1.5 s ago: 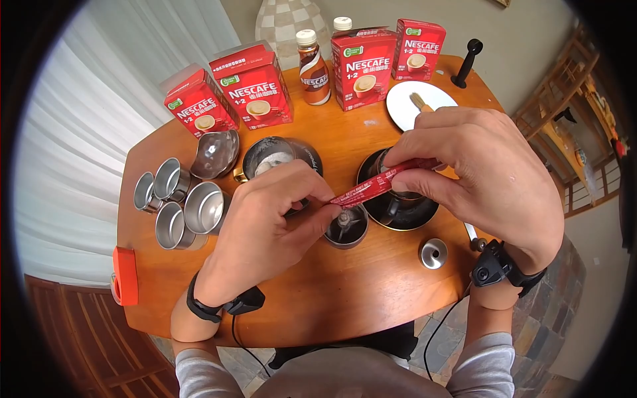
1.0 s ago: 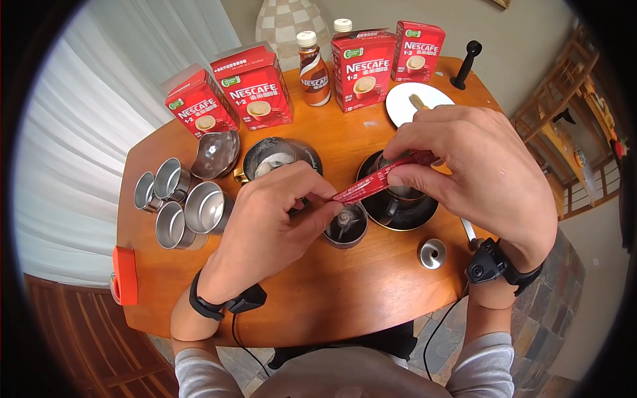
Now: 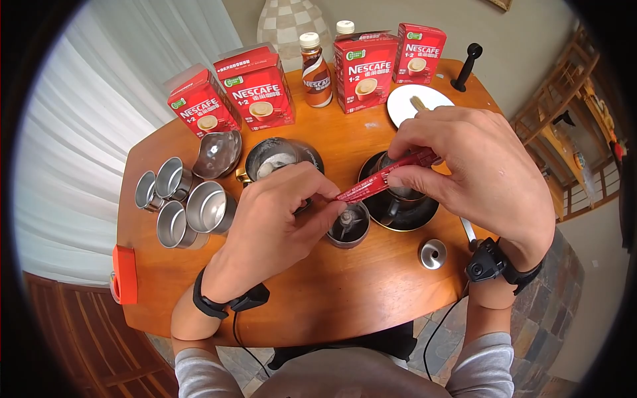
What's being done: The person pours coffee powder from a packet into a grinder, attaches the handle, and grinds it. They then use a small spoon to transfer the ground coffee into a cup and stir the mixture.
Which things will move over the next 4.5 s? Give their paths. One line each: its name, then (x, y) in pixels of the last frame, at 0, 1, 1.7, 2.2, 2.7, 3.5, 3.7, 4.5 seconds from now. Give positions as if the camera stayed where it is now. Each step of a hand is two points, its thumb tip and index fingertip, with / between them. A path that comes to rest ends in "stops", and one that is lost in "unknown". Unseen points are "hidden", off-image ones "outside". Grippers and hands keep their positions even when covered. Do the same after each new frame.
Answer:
red coffee stick packet: (388, 175) (388, 175) (390, 170) (389, 172) (384, 174) (409, 170) (415, 169) (406, 163)
right hand: (406, 178)/(414, 154) (405, 174)/(410, 155) (407, 168)/(411, 149) (407, 176)/(410, 151) (409, 175)/(419, 157) (406, 167)/(424, 150) (414, 165)/(428, 151) (416, 152)/(410, 136)

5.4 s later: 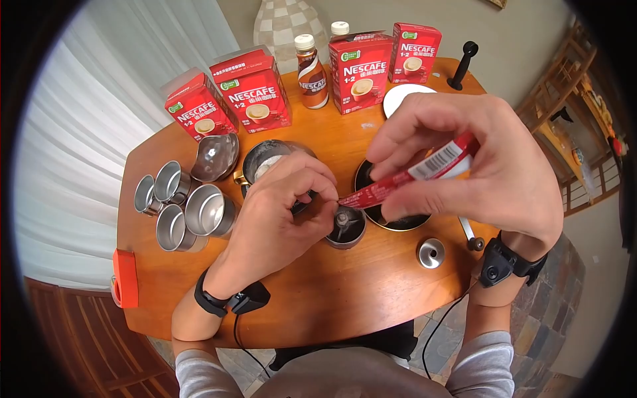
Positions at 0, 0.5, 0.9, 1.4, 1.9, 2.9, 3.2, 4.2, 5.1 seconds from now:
red coffee stick packet: (403, 178) (394, 163) (394, 161) (396, 159) (394, 163) (390, 162) (385, 158) (382, 160) (377, 167)
left hand: (327, 209)/(327, 198) (323, 208)/(327, 203) (328, 208)/(330, 196) (332, 206)/(334, 192) (336, 205)/(336, 191) (339, 205)/(337, 193) (343, 204)/(341, 194) (340, 199)/(339, 188) (345, 204)/(342, 192)
right hand: (399, 197)/(391, 161) (396, 164)/(400, 154) (397, 158)/(403, 153) (394, 152)/(403, 145) (389, 164)/(399, 153) (386, 152)/(397, 148) (383, 144)/(394, 136) (375, 146)/(387, 143) (367, 161)/(384, 155)

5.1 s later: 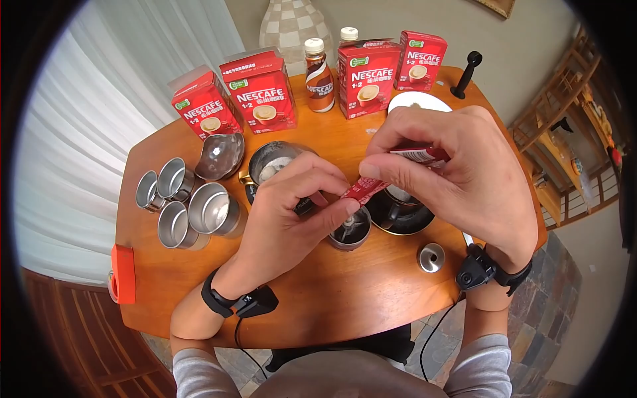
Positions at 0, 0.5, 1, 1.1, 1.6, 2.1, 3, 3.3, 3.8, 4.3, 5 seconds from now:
red coffee stick packet: (385, 171) (386, 170) (373, 173) (370, 173) (379, 174) (387, 167) (389, 165) (389, 164) (388, 165) (389, 168) (392, 173)
right hand: (377, 165)/(393, 160) (377, 165)/(392, 157) (368, 168)/(377, 161) (366, 171)/(373, 163) (368, 167)/(379, 156) (386, 159)/(397, 152) (386, 153)/(399, 145) (386, 154)/(399, 144) (384, 154)/(399, 146) (384, 158)/(396, 146) (382, 160)/(392, 149)

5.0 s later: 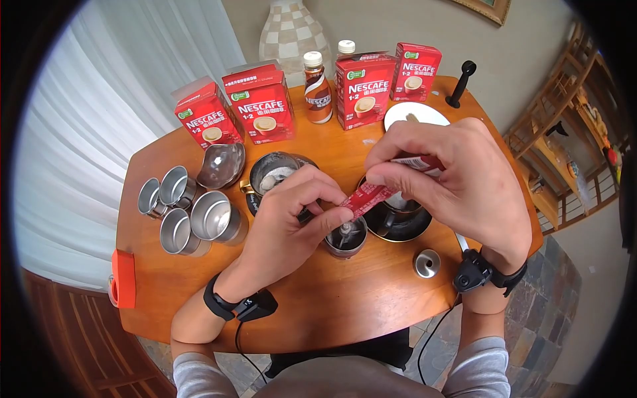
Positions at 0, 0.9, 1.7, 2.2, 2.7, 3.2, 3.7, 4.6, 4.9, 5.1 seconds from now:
red coffee stick packet: (386, 182) (383, 175) (392, 185) (390, 172) (393, 169) (391, 169) (383, 173) stops
right hand: (376, 170)/(385, 160) (374, 162)/(383, 153) (380, 174)/(387, 165) (382, 156)/(391, 147) (386, 154)/(394, 145) (382, 154)/(393, 146) (373, 157)/(387, 148) (379, 157)/(382, 146) stops

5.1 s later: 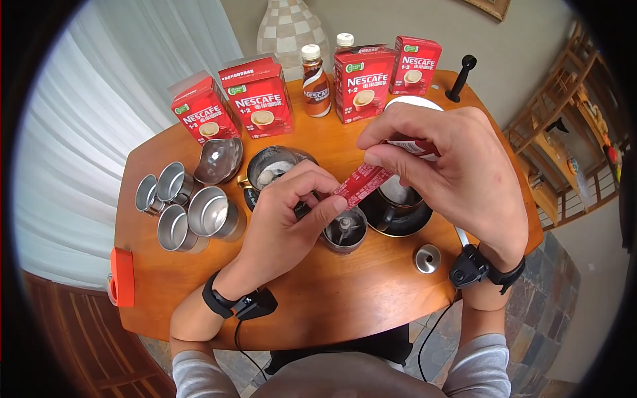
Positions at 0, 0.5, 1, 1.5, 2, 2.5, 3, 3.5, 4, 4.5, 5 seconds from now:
red coffee stick packet: (379, 168) (382, 179) (397, 184) (395, 180) (390, 163) (405, 167) (412, 167) (412, 161) (460, 162) (535, 211) (510, 209)
left hand: (345, 203)/(345, 194) (346, 208)/(346, 199) (345, 209)/(346, 201) (346, 208)/(346, 199) (346, 208)/(346, 198) (343, 209)/(341, 199) (343, 206)/(343, 194) (338, 203)/(337, 194) (317, 180)/(320, 164) (317, 294)/(323, 278) (282, 314)/(284, 305)
right hand: (379, 154)/(382, 141) (377, 164)/(382, 149) (364, 149)/(389, 157) (371, 176)/(389, 167) (360, 203)/(365, 162) (372, 183)/(382, 173) (363, 201)/(380, 199) (365, 206)/(369, 203) (437, 176)/(428, 173) (532, 204)/(522, 211) (513, 217)/(515, 209)

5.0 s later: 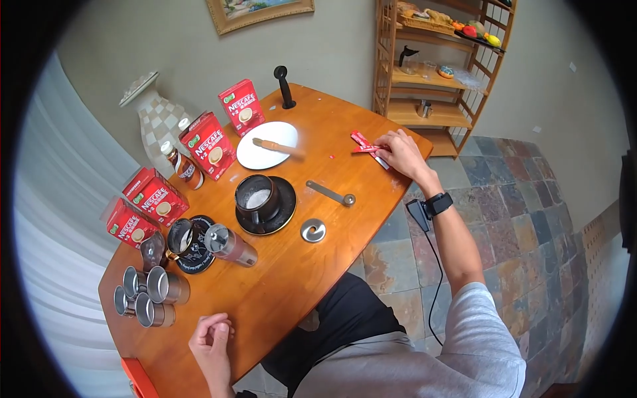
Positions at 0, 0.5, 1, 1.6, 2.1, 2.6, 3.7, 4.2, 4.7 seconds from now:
manual coffee grinder body: (231, 246) (231, 246) (231, 246) (231, 246) (231, 246) (231, 246) (243, 257) (241, 258) (238, 255)
round steel grinder lid: (313, 231) (313, 231) (313, 231) (313, 231) (313, 231) (310, 230) (230, 253) (228, 248) (237, 248)
left hand: (225, 322)/(225, 317) (222, 325)/(222, 319) (221, 326)/(222, 322) (232, 325)/(229, 348) (252, 329)/(241, 338) (245, 264)/(213, 235) (258, 264)/(241, 240) (262, 267)/(247, 248) (258, 260)/(240, 237)
right hand: (378, 151)/(379, 145) (387, 142)/(391, 139) (383, 141)/(384, 142) (357, 172)/(358, 167) (311, 231)/(314, 211) (303, 239)/(306, 219) (227, 267)/(219, 240) (223, 254)/(228, 234) (301, 203)/(309, 186)

